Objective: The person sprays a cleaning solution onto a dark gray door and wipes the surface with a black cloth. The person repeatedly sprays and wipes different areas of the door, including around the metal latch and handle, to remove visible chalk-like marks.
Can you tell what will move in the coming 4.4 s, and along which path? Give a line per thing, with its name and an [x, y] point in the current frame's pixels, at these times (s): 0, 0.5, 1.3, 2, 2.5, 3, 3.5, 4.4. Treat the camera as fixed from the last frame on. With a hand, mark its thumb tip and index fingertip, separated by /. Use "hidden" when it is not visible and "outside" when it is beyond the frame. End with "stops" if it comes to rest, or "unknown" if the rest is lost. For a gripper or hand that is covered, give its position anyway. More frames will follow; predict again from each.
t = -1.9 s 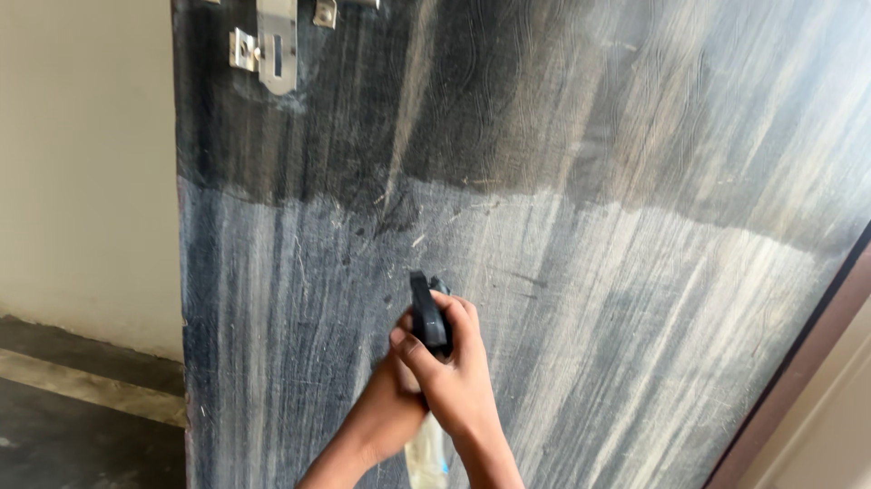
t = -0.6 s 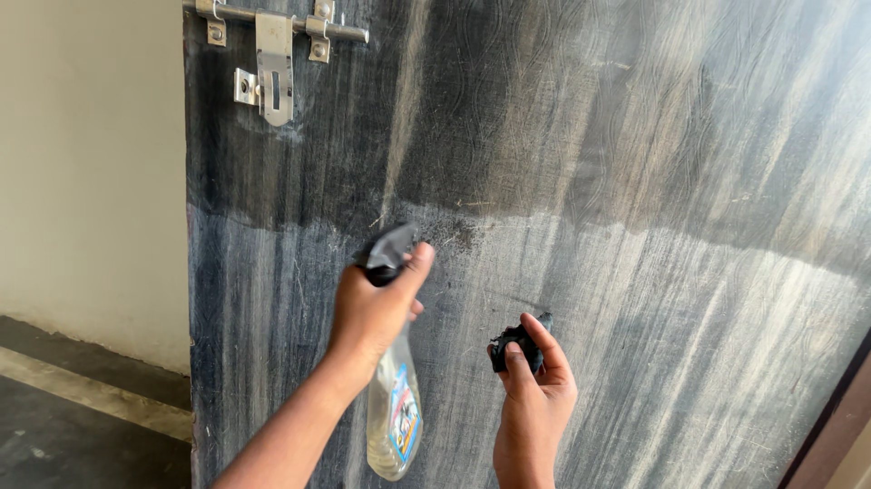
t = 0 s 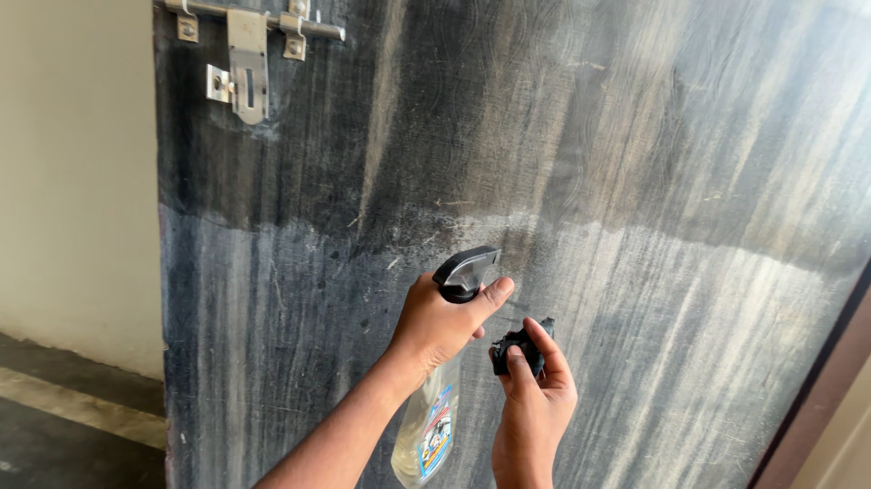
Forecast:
clear spray bottle: [438, 378] [378, 375] [302, 378] [301, 376] [297, 372] [293, 367] [294, 370] [303, 360]
black cloth: [520, 350] [512, 367] [405, 248] [378, 212] [324, 218] [344, 212] [437, 229] [497, 244]
left hand: [510, 286]/[489, 307] [387, 278]/[392, 284] [307, 294]/[294, 273] [312, 309]/[301, 281] [307, 311]/[305, 286] [303, 310]/[301, 286] [301, 304]/[294, 279] [319, 282]/[327, 290]
right hand: [515, 348]/[526, 322] [503, 362]/[538, 351] [409, 259]/[401, 245] [393, 211]/[380, 192] [337, 221]/[321, 200] [359, 215]/[353, 197] [437, 230]/[438, 215] [505, 251]/[504, 234]

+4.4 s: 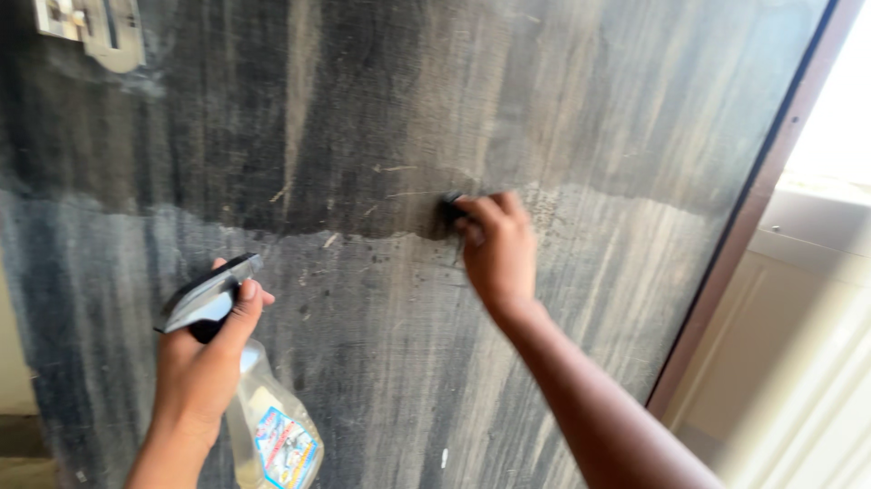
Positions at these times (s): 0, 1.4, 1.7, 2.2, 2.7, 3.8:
clear spray bottle: [253, 380] [337, 243] [338, 242] [339, 239] stops
black cloth: [453, 212] [482, 229] [471, 165] [496, 135] [513, 172] [545, 198]
left hand: [256, 284]/[264, 291] [382, 131]/[370, 135] [384, 130]/[369, 136] [382, 127]/[364, 140] [386, 125]/[368, 131] [388, 117]/[374, 134]
right hand: [463, 219]/[460, 201] [488, 231]/[482, 212] [485, 174]/[477, 152] [512, 139]/[501, 115] [528, 168]/[525, 150] [545, 201]/[553, 184]

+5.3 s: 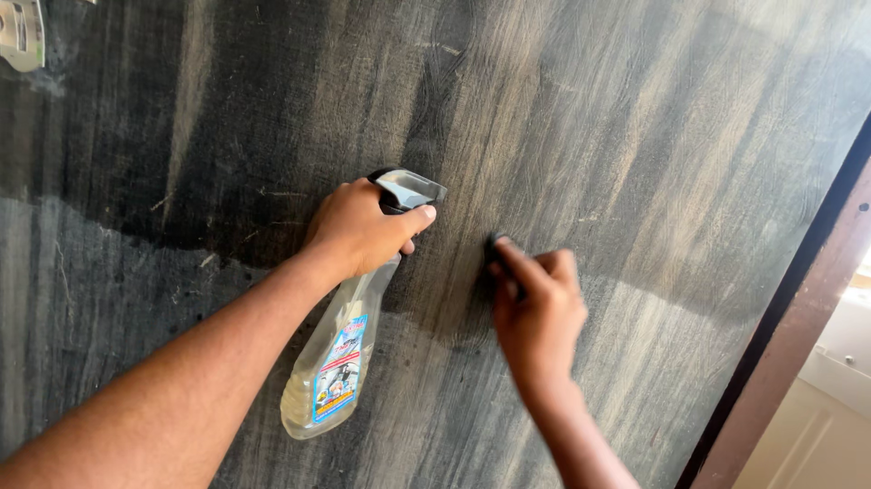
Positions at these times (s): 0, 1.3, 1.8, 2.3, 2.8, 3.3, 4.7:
clear spray bottle: [354, 310] [379, 299] [376, 301] [368, 297] [373, 296] [370, 296] [440, 351]
black cloth: [499, 259] [528, 329] [550, 337] [554, 329] [534, 345] [569, 331] [595, 334]
left hand: [428, 214]/[419, 214] [443, 203]/[434, 214] [440, 202]/[429, 214] [431, 199]/[424, 206] [435, 197]/[425, 204] [433, 199]/[424, 204] [516, 250]/[509, 252]
right hand: [506, 277]/[502, 253] [534, 340]/[537, 310] [561, 341]/[554, 308] [563, 338]/[556, 303] [540, 349]/[537, 316] [563, 325]/[574, 305] [604, 342]/[607, 315]

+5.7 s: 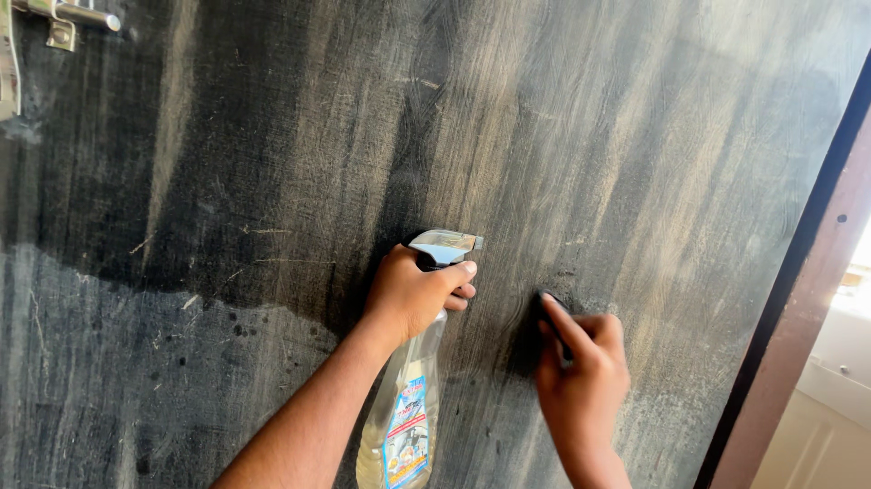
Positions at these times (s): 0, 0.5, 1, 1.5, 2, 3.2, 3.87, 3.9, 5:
clear spray bottle: [412, 367] [414, 368] [413, 372] [414, 373] [418, 370] [423, 365] [427, 360] stops
black cloth: [547, 321] [538, 304] [550, 297] [555, 319] [564, 353] [579, 277] [701, 298] [712, 315] [779, 385]
left hand: [470, 268]/[471, 265] [471, 268]/[471, 265] [472, 270]/[472, 266] [473, 270]/[471, 268] [475, 265]/[471, 262] [480, 264]/[478, 260] [484, 264]/[481, 261] [484, 263]/[482, 261] [487, 256]/[480, 251]
right hand: [551, 335]/[551, 304] [539, 314]/[541, 288] [555, 297]/[562, 277] [560, 330]/[564, 306] [569, 360]/[571, 335] [583, 290]/[586, 263] [688, 291]/[704, 273] [704, 302]/[723, 284] [768, 378]/[785, 361]

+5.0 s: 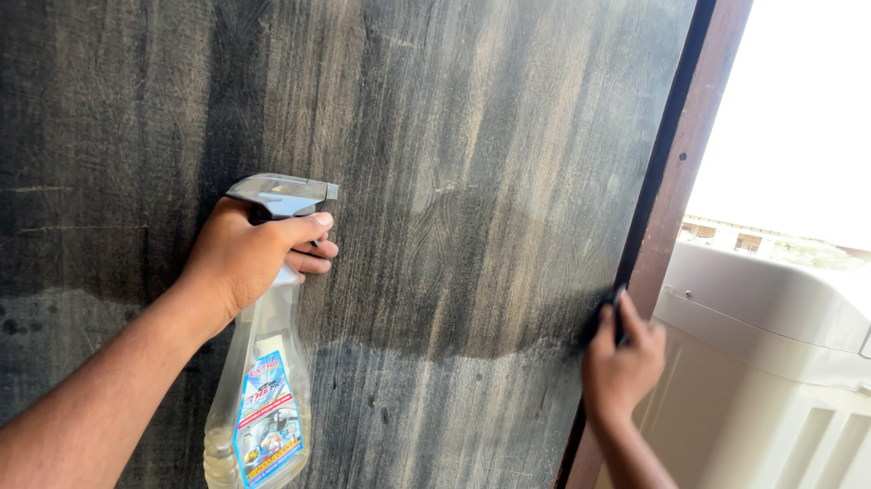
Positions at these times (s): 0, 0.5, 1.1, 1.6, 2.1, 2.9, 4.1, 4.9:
black cloth: [614, 315] [603, 310] [568, 363] [580, 366] [582, 362] [475, 354] [480, 321] [416, 363]
right hand: [606, 310]/[618, 293] [598, 312]/[610, 291] [561, 353]/[575, 333] [569, 357]/[585, 341] [570, 355]/[584, 339] [473, 353]/[479, 330] [472, 322]/[479, 301] [413, 361]/[415, 337]

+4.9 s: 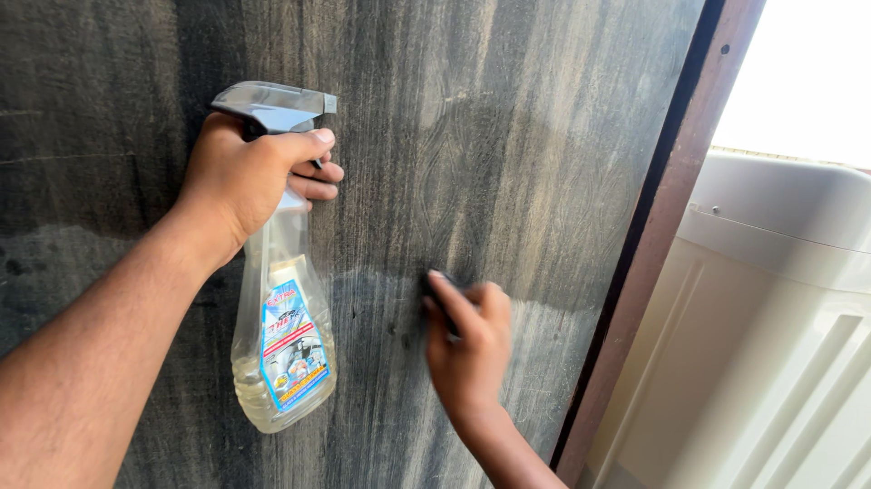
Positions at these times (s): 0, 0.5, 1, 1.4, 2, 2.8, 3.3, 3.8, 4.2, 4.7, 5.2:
clear spray bottle: [280, 261] [280, 268] [270, 286] [241, 308] [187, 359] [186, 364] [176, 368] [174, 368] [176, 371] [182, 362] [182, 359]
black cloth: [435, 299] [405, 307] [369, 321] [395, 288] [333, 301] [355, 262] [342, 260] [385, 269] [403, 284] [468, 288] [500, 291]
left hand: [324, 136]/[326, 141] [325, 143]/[327, 145] [319, 157]/[323, 163] [281, 193]/[281, 196] [233, 244]/[238, 246] [233, 248]/[239, 249] [223, 250]/[232, 244] stops
right hand: [432, 297]/[434, 272] [406, 311]/[401, 283] [377, 339]/[349, 310] [393, 295]/[389, 272] [344, 318]/[315, 291] [356, 269]/[346, 243] [347, 269]/[334, 241] [387, 269]/[387, 247] [407, 288]/[404, 268] [470, 286]/[470, 268] [500, 290]/[503, 276]

